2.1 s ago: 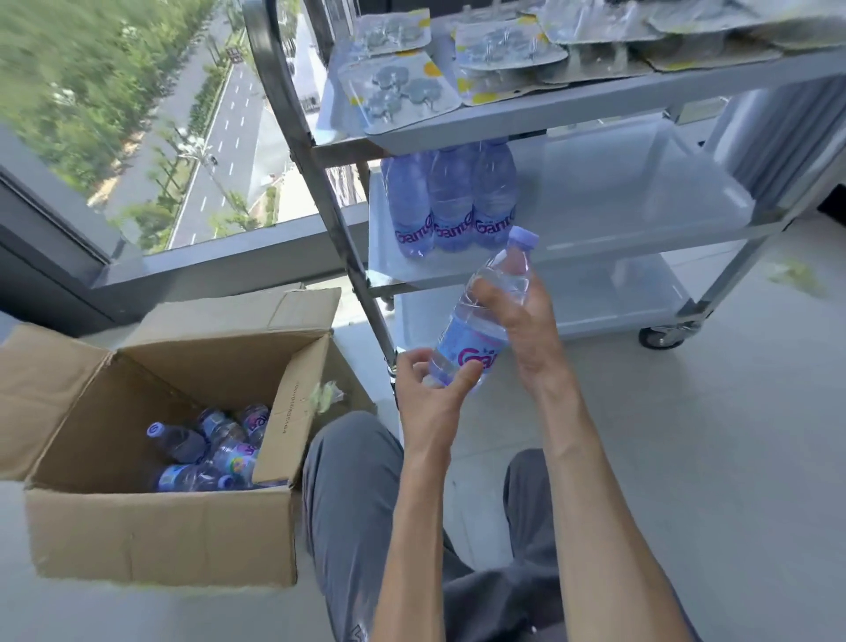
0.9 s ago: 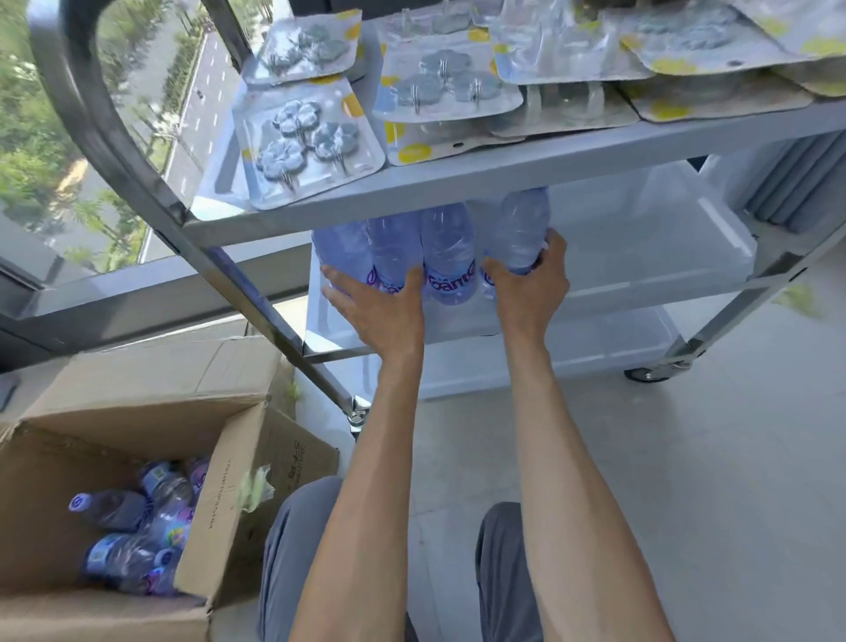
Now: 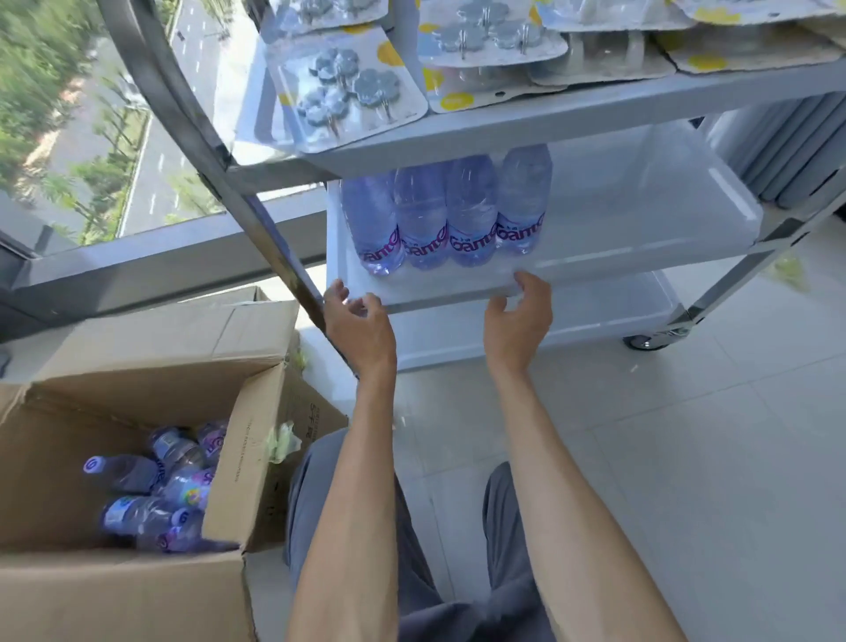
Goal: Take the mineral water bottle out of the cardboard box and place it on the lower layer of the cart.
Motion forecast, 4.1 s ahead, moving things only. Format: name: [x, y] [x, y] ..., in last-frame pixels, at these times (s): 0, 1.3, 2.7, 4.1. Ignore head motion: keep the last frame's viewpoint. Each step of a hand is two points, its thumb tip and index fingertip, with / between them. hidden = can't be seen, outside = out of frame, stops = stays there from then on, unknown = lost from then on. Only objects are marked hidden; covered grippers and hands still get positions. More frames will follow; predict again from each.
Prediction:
Ganten water bottle: hidden hidden [215, 472] [464, 392]
cardboard box flap: [245, 457] [269, 466] [251, 471] [244, 460]
right hand: [502, 305]/[513, 282] [234, 436]/[252, 412] [219, 414]/[235, 399] [511, 353]/[474, 383]

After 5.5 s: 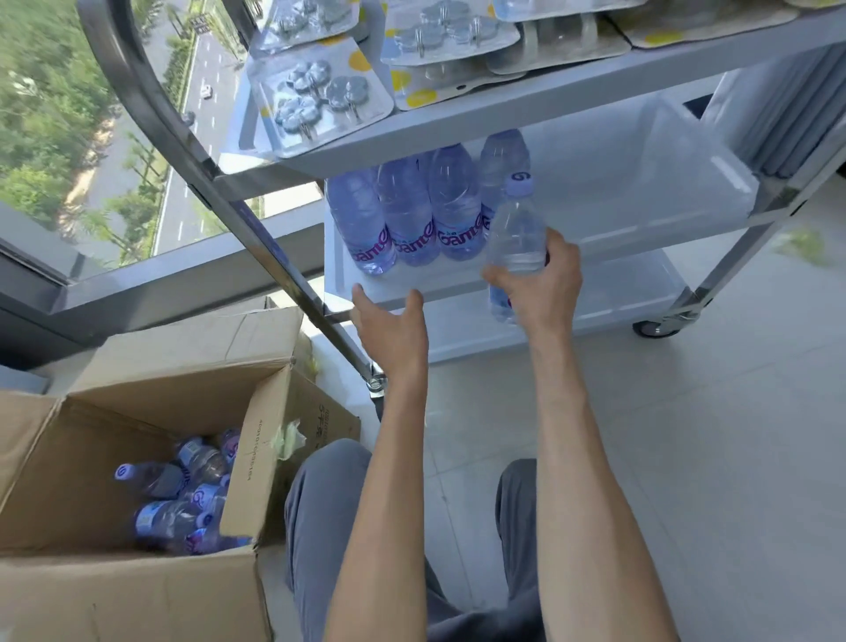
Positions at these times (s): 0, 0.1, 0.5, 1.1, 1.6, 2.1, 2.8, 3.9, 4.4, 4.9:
Ganten water bottle: [516, 249] [514, 230] [516, 190] [504, 189] stops
cardboard box flap: [256, 454] [256, 454] [256, 454] [256, 454] [256, 454] [256, 454] [256, 454] [289, 441] [289, 441] [281, 448]
left hand: [417, 286]/[359, 283] [424, 249]/[342, 257] [457, 226]/[358, 236] [453, 229]/[357, 234] [452, 227]/[356, 233] [435, 243]/[353, 243] [209, 393]/[211, 384] unknown
right hand: [482, 269]/[521, 241] [481, 247]/[521, 223] [483, 223]/[532, 190] [481, 227]/[537, 188] [480, 226]/[527, 183] [508, 261]/[543, 229] [330, 363]/[324, 351] [258, 405]/[283, 392] [261, 395]/[276, 390] [248, 398]/[244, 416]

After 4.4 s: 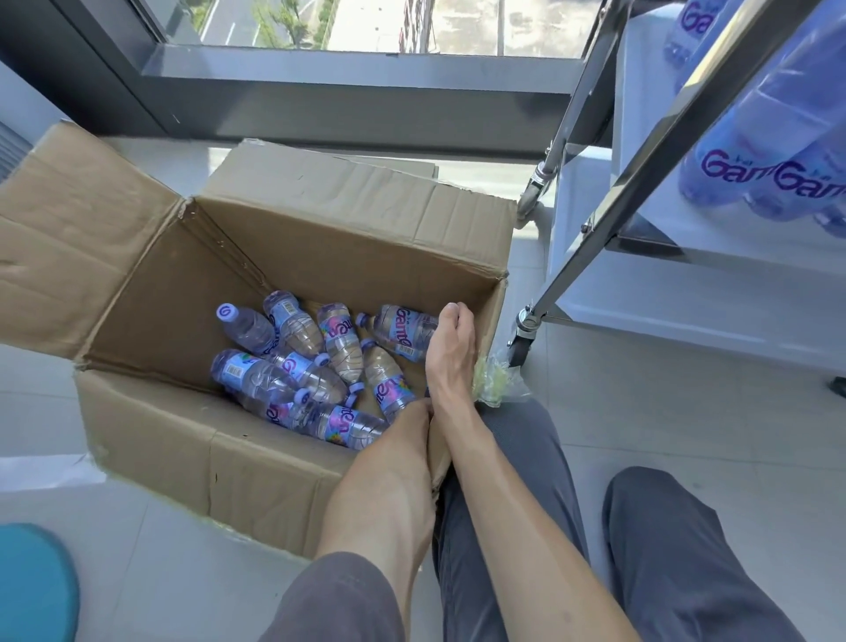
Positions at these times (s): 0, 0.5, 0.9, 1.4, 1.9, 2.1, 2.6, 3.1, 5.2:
Ganten water bottle: hidden [396, 380] [355, 360] outside outside outside outside outside outside
cardboard box flap: [463, 371] [454, 376] [416, 370] stops
right hand: [458, 306]/[459, 302] [443, 304]/[424, 321] [473, 338]/[467, 299] outside outside outside outside outside outside

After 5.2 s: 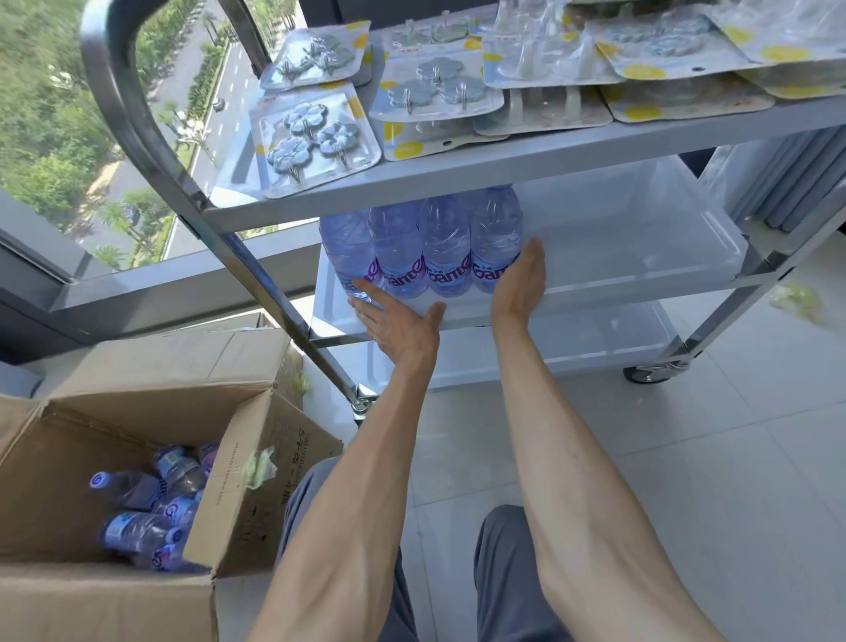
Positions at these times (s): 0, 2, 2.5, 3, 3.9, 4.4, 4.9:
Ganten water bottle: hidden hidden hidden [231, 479] [298, 416] [391, 471] [515, 426]
cardboard box flap: [227, 479] hidden hidden [262, 487] [228, 477] stops

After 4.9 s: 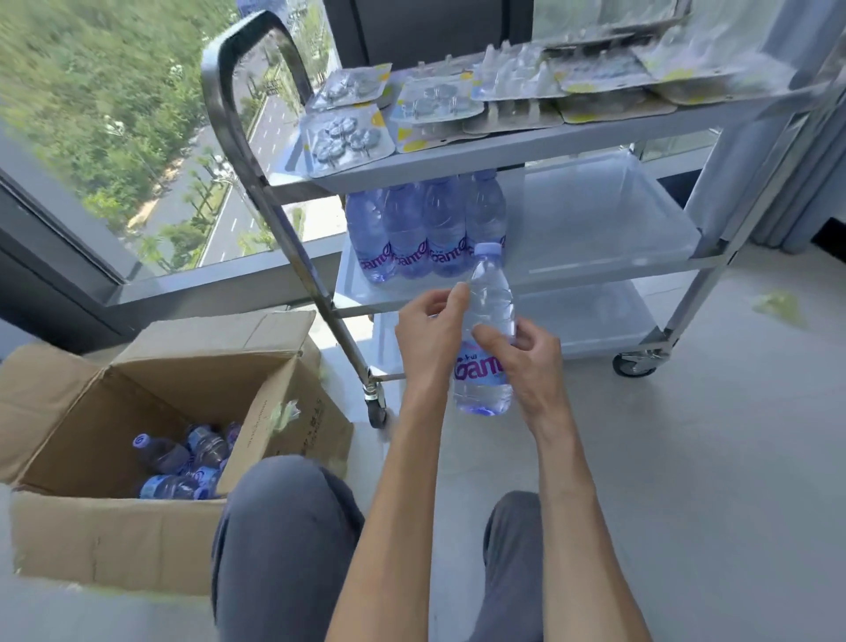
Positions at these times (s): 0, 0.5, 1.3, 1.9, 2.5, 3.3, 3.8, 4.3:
Ganten water bottle: [484, 334] [500, 326] [491, 229] [482, 217] [481, 220] [482, 219] [480, 220] [482, 212]
left hand: [463, 284]/[469, 294] [471, 322]/[481, 318] [457, 253]/[383, 254] [455, 270]/[387, 249] stops
right hand: [477, 325]/[482, 327] [486, 326]/[501, 321] [473, 251]/[498, 232] [467, 235]/[492, 214] [464, 243]/[493, 217] [475, 216]/[497, 206] [487, 205]/[487, 210] [462, 211]/[492, 201]

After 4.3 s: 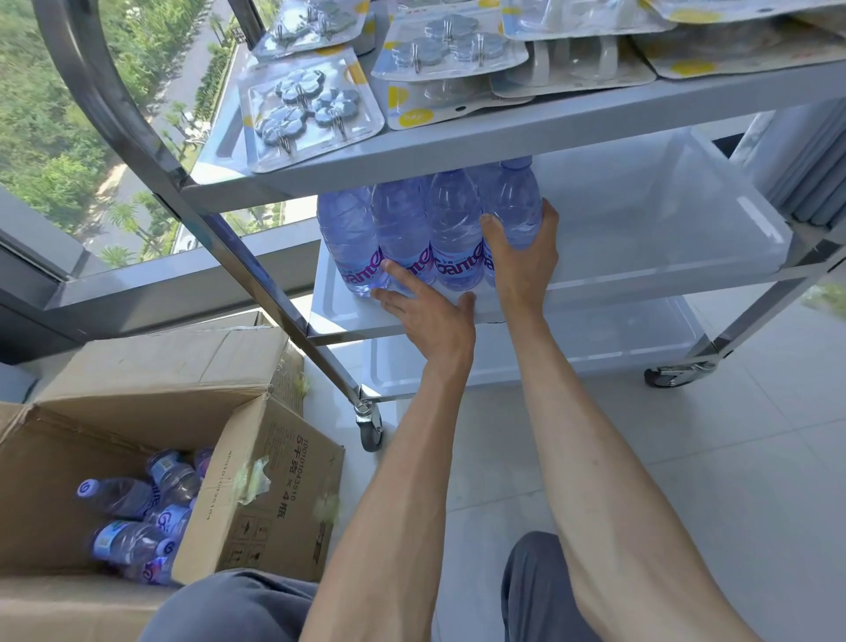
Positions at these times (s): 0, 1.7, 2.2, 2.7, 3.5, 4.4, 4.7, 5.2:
Ganten water bottle: hidden hidden [238, 498] [233, 497] [135, 458] [281, 373] [399, 358] [580, 365]
cardboard box flap: [221, 490] [234, 489] [271, 493] [273, 502] [222, 486] stops
left hand: [471, 289]/[383, 264] [192, 486]/[192, 492] [238, 507]/[235, 519] [249, 490]/[241, 513] [115, 445]/[127, 466] [248, 393]/[301, 400] [364, 384]/[408, 394] [510, 400]/[557, 411]
right hand: [485, 213]/[525, 196] [179, 468]/[196, 443] [231, 430]/[249, 426] [226, 415]/[248, 419] [194, 408]/[209, 396] [227, 350]/[294, 330] [372, 333]/[407, 313] [573, 379]/[599, 351]

